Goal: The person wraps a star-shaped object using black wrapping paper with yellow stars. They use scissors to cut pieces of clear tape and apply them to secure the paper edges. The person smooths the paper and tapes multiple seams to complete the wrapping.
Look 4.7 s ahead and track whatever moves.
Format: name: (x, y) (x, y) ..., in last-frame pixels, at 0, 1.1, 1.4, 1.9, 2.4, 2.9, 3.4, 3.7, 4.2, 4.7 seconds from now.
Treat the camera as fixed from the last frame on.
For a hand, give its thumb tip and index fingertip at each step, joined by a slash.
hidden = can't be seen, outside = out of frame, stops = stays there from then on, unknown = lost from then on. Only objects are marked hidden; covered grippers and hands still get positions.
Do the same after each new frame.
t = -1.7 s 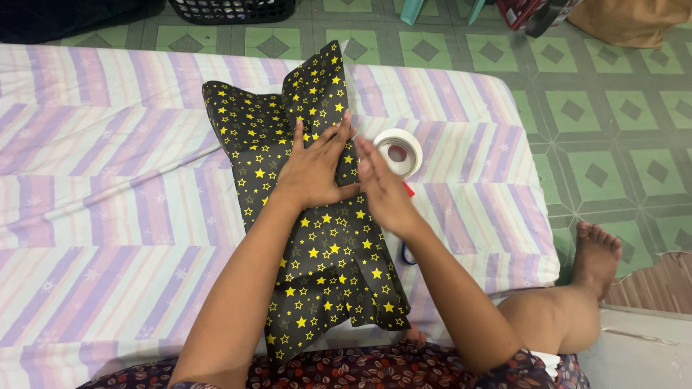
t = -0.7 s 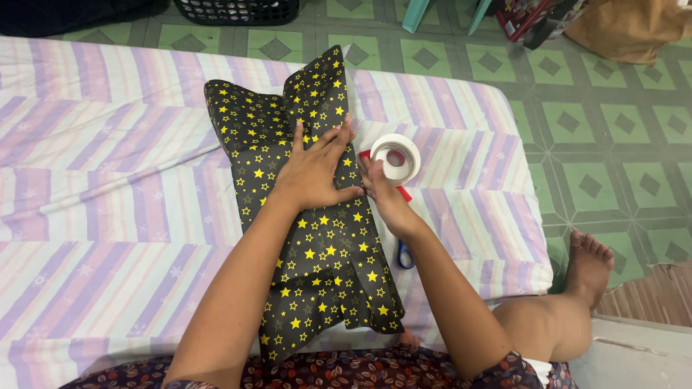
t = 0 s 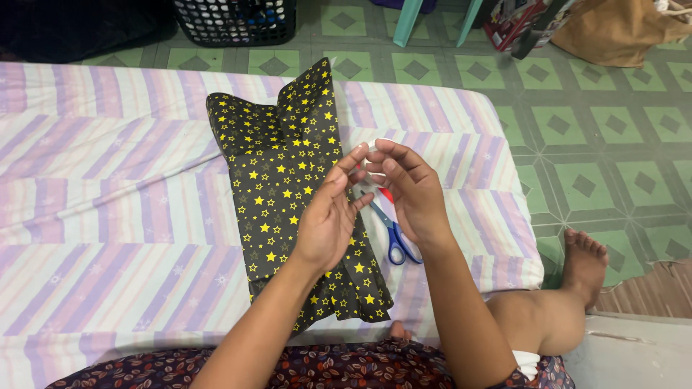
left hand: (340, 179)/(362, 150) (344, 173)/(341, 149) (350, 173)/(337, 147) (351, 169)/(336, 145) (351, 170)/(336, 142) (351, 171)/(335, 141) (353, 171)/(349, 124) (352, 172)/(351, 110) (355, 161)/(348, 101) (342, 180)/(335, 155)
right hand: (389, 163)/(380, 146) (375, 129)/(374, 133) (360, 134)/(360, 142) (348, 140)/(349, 147) (345, 142)/(347, 148) (343, 149)/(347, 151) (355, 136)/(362, 123) (356, 142)/(363, 130) (344, 146)/(360, 131) (345, 145)/(357, 133)

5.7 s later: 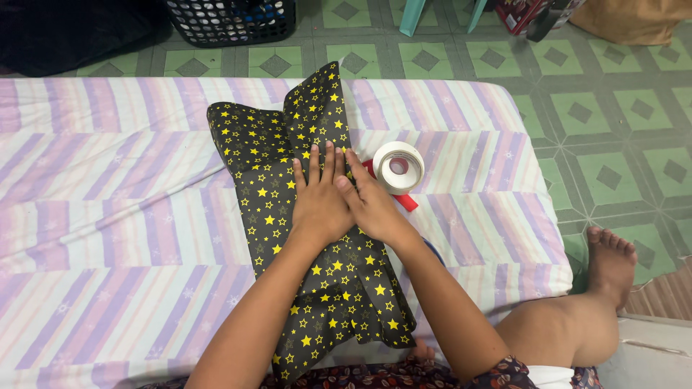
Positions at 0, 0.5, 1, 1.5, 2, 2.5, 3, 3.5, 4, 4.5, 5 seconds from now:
package in black wrapping paper with yellow stars: (315, 221) (314, 222) (314, 222) (316, 222) (315, 222) (315, 221) (298, 221) (309, 220) (312, 222) stops
left hand: (355, 192)/(338, 149) (356, 194)/(336, 149) (363, 194)/(335, 149) (363, 195)/(337, 151) (357, 198)/(341, 150) (300, 194)/(263, 164) (236, 213)/(244, 194) (251, 204)/(246, 182) (338, 206)/(325, 166) (376, 197)/(365, 160) (383, 198)/(369, 166)
right hand: (340, 179)/(349, 150) (340, 170)/(355, 145) (375, 148)/(365, 152) (375, 163)/(363, 152) (349, 161)/(349, 145) (350, 193)/(356, 165) (293, 233)/(289, 199) (350, 191)/(346, 177) (346, 183)/(363, 159) (358, 131)/(356, 137) (356, 125)/(351, 133)

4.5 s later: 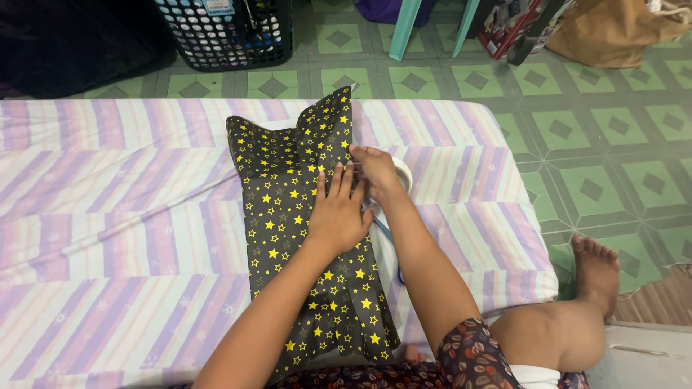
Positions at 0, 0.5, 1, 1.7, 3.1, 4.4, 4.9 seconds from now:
package in black wrapping paper with yellow stars: (307, 227) (310, 230) (310, 230) (299, 248) (301, 237) (301, 229) (302, 223)
left hand: (370, 209)/(359, 173) (377, 210)/(363, 179) (374, 173)/(363, 148) (381, 323)/(356, 272) (292, 314)/(249, 296) (362, 302)/(345, 296) (357, 289)/(345, 295)
right hand: (352, 146)/(350, 152) (351, 140)/(346, 148) (382, 152)/(373, 147) (356, 261)/(358, 233) (351, 307)/(345, 300) (367, 292)/(375, 279) (360, 289)/(377, 266)

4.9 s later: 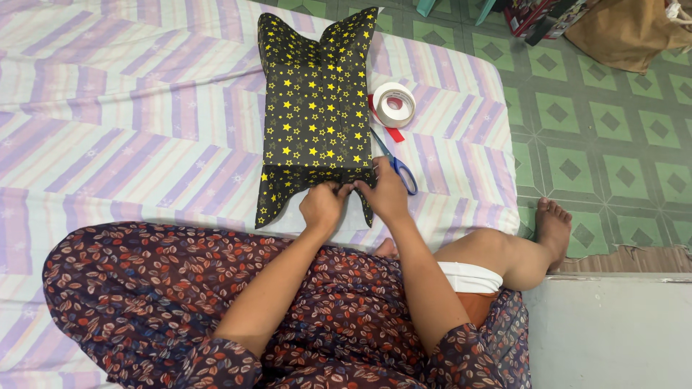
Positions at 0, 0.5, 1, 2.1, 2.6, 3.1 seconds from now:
left hand: (352, 186)/(340, 193) (348, 200)/(331, 199) (340, 188)/(330, 196) (353, 218)/(352, 182) (354, 226)/(348, 186) (353, 234)/(349, 194)
right hand: (356, 183)/(375, 165) (354, 184)/(373, 171) (354, 185)/(373, 168) (356, 189)/(369, 186) (350, 188)/(362, 192) (349, 200)/(365, 192)

